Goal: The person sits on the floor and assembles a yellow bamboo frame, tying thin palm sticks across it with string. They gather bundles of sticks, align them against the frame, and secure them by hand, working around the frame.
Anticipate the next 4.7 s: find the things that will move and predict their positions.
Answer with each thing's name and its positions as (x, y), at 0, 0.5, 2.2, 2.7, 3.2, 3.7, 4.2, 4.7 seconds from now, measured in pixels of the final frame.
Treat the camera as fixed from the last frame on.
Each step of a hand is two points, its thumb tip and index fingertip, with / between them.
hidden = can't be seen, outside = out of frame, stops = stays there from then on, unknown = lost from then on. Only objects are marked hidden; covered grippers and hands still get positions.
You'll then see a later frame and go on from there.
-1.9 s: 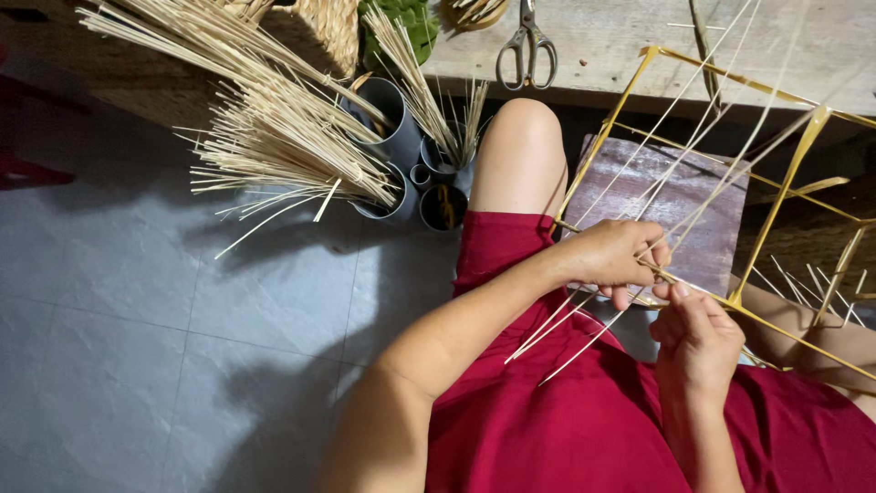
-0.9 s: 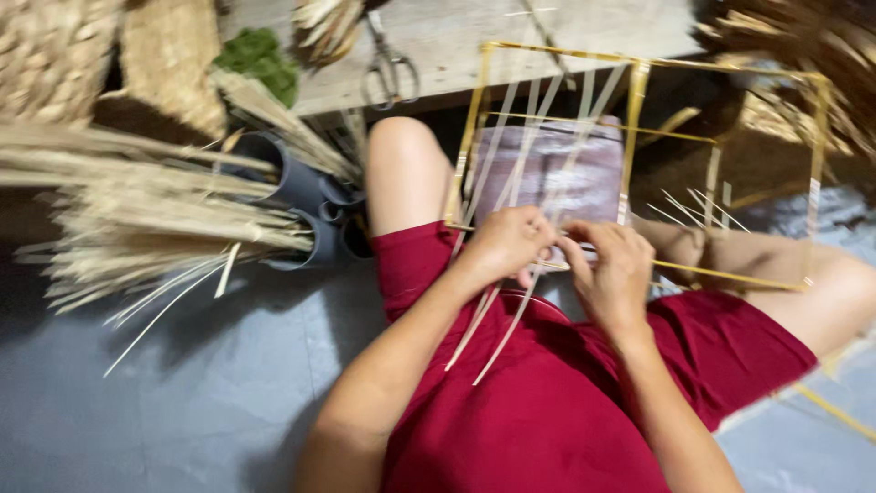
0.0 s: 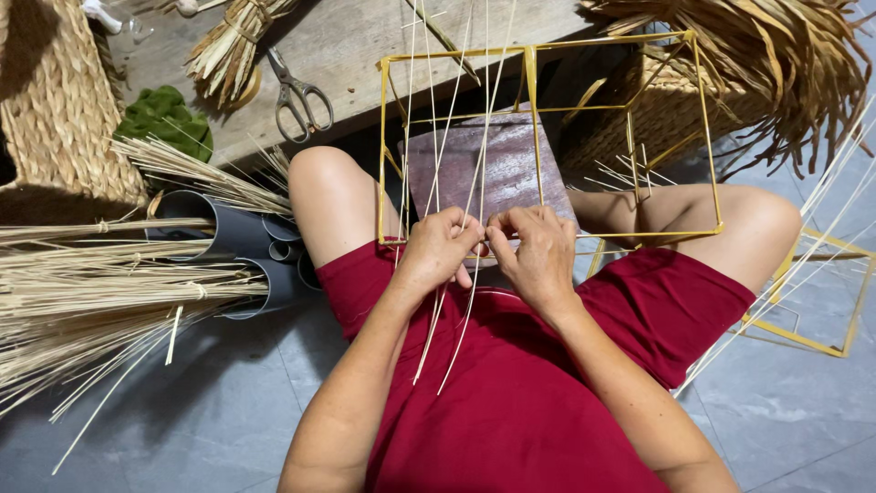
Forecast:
yellow rectangular frame: (541, 148) (540, 149) (539, 147) (527, 156) (534, 157) (543, 143) (522, 142) (528, 135)
bunch of loose thin sticks: (463, 171) (459, 171) (457, 182) (461, 166) (444, 162) (464, 177) (441, 147) (439, 152)
left hand: (480, 229)/(476, 235) (480, 231)/(478, 214) outside/(390, 470) (452, 288)/(444, 274) (442, 303)/(433, 281) (478, 301)/(478, 286) (467, 296)/(465, 280) (432, 248)/(436, 238)
right hand: (489, 229)/(497, 231) (491, 228)/(498, 229) (491, 223)/(501, 225) (491, 221)/(498, 224) (494, 224)/(501, 231) (505, 215)/(514, 217) (513, 208)/(521, 212) (515, 205)/(527, 211)

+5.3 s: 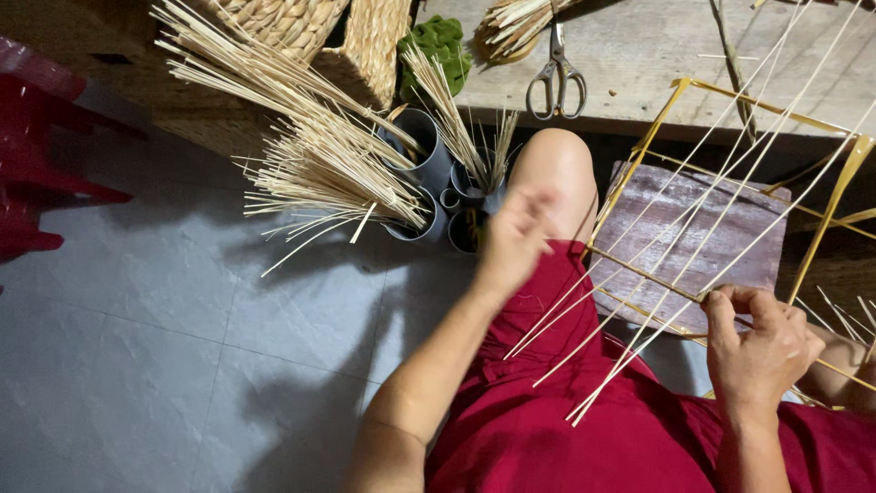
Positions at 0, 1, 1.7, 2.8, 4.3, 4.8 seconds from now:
left hand: (551, 217)/(550, 197) (402, 166)/(383, 121) (401, 119)/(384, 102) (383, 117)/(387, 118) (411, 227)/(396, 211) (412, 212)/(391, 190)

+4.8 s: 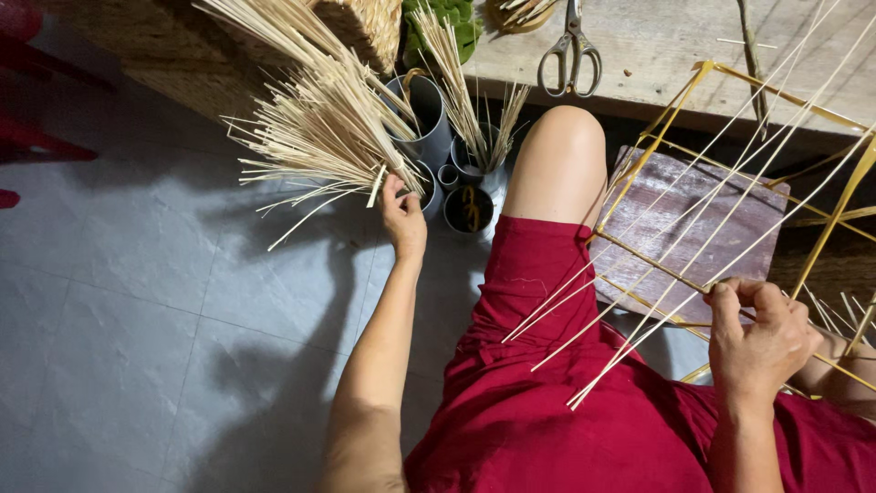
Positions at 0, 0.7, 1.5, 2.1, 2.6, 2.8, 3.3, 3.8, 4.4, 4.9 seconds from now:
yellow rectangular frame: (787, 233) (786, 234) (785, 234) (787, 235) (785, 233) (786, 232) (786, 232) (797, 231) (818, 252) (817, 251)
left hand: (413, 188)/(392, 163) (419, 188)/(395, 162) (442, 204)/(416, 185) (464, 215)/(447, 195) (504, 175)/(509, 164) (506, 169)/(515, 163) (519, 200)/(527, 200) (524, 211)/(535, 215) (479, 205)/(491, 204) (474, 189)/(480, 181)

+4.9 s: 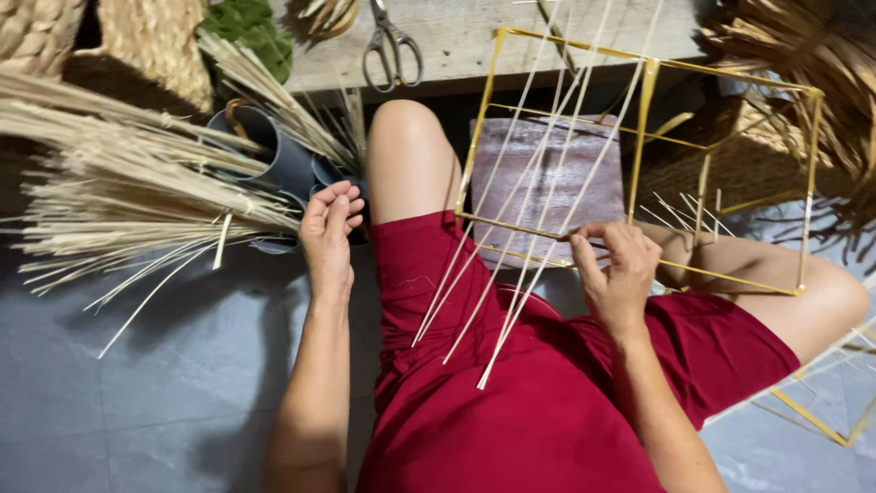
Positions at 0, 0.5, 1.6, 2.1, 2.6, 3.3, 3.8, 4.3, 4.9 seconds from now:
yellow rectangular frame: (637, 164) (610, 155) (614, 163) (626, 165) (626, 165) (626, 165) (645, 166) stops
tied bundle of palm sticks: hidden (148, 203) outside outside (443, 79) (787, 168) (770, 167) (715, 158) (720, 153)
left hand: (343, 198)/(347, 188) (277, 222)/(252, 209) (75, 190)/(74, 167) outside outside (535, 76)/(546, 47) (507, 175)/(498, 153) (534, 185)/(519, 179) (531, 165)/(529, 170)
right hand: (575, 238)/(583, 241) (588, 228)/(589, 227) (586, 230)/(585, 232) (607, 227)/(620, 214) (468, 330)/(465, 228) (740, 223)/(713, 235) (696, 262)/(714, 250) (704, 274)/(730, 254) (627, 214)/(627, 200)

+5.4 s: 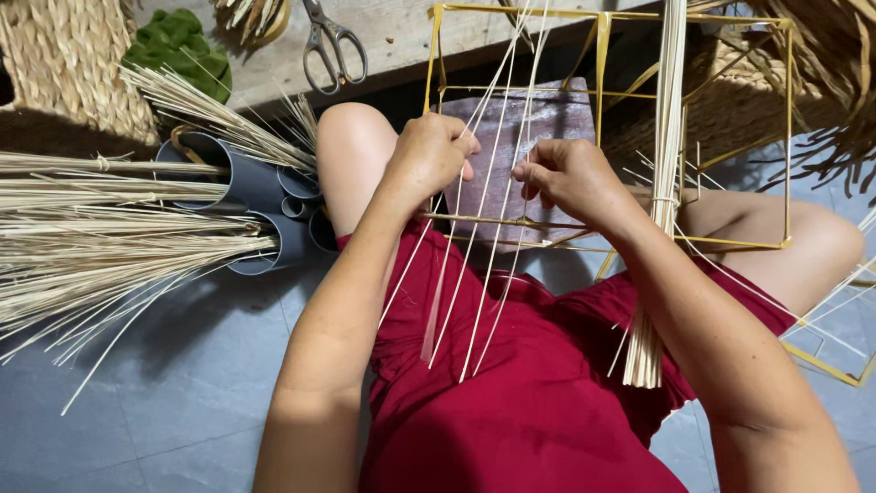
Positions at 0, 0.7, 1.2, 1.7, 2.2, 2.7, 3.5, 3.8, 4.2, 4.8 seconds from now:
bunch of loose thin sticks: (493, 157) (492, 145) (506, 132) (512, 136) (499, 127) (577, 94) (813, 132) (859, 171) (824, 154) (729, 157)
bunch of loose thin sticks: (842, 288) (842, 288) (842, 288) (842, 288) (842, 288) (842, 288) (842, 288) (842, 288) (842, 288) (842, 316)
left hand: (472, 140)/(475, 150) (467, 92)/(474, 101) unknown
right hand: (515, 169)/(522, 180) outside/(682, 22) outside (506, 140)/(509, 156) outside/(617, 24) outside (761, 153)/(771, 115) (789, 186)/(782, 162) outside (736, 342)/(722, 336)

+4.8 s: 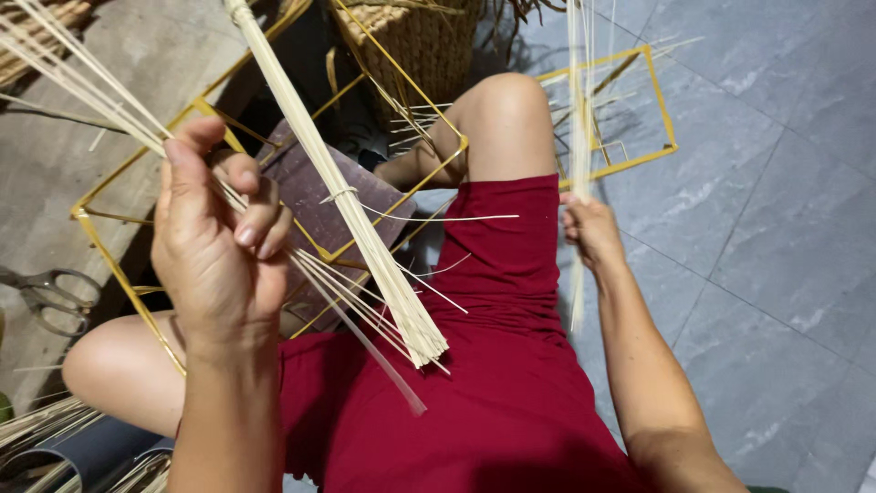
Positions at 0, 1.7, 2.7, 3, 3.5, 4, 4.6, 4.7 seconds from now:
tied bundle of palm sticks: (304, 134) (304, 134) (304, 134) (304, 134) (304, 134) (185, 101) (124, 24) outside
bunch of loose thin sticks: (226, 192) outside outside outside outside outside stops
bunch of loose thin sticks: (580, 130) outside outside outside (4, 171) outside stops
left hand: (159, 153)/(208, 134) outside outside outside (30, 214)/(29, 213) (55, 206)/(36, 195) (128, 281)/(115, 262) (145, 288)/(128, 272)
right hand: (571, 195)/(560, 199) outside outside outside (302, 100)/(288, 70) (318, 164)/(314, 129) outside outside

